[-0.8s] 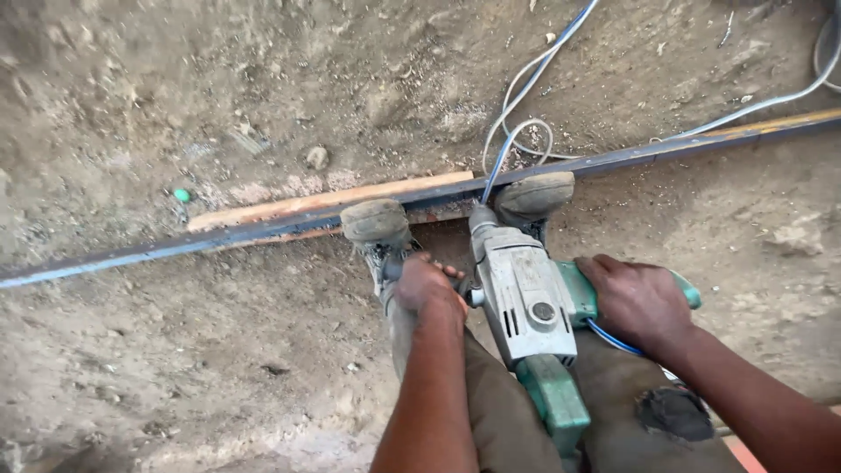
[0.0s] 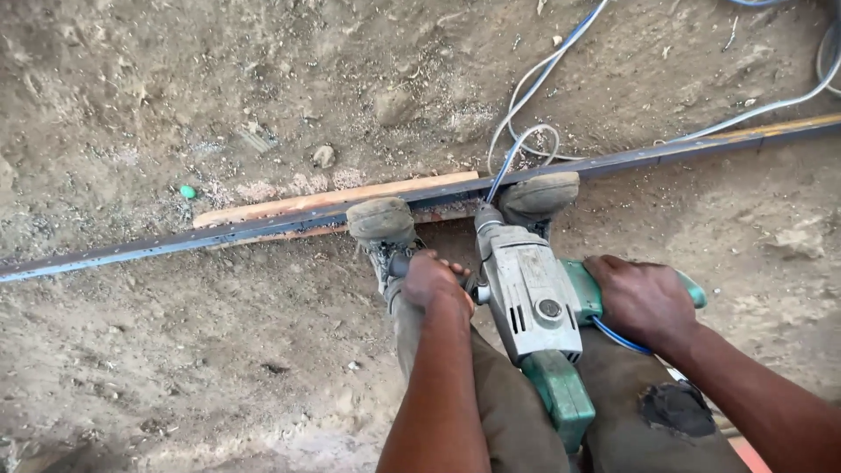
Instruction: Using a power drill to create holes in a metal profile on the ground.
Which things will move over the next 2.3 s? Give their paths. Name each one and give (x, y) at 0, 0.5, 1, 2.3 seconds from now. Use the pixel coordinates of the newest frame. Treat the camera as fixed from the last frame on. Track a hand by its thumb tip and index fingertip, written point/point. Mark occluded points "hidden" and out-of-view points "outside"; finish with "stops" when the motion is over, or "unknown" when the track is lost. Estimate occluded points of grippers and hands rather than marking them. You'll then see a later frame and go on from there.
grey and green corded power drill: (536, 304) (533, 301) (530, 299) (524, 288)
left hand: (437, 261)/(438, 250) (433, 262)/(433, 246) (433, 260)/(431, 249) (428, 241)/(432, 251)
right hand: (605, 294)/(590, 270) (601, 288)/(592, 271) (605, 286)/(592, 269) (592, 281)/(589, 270)

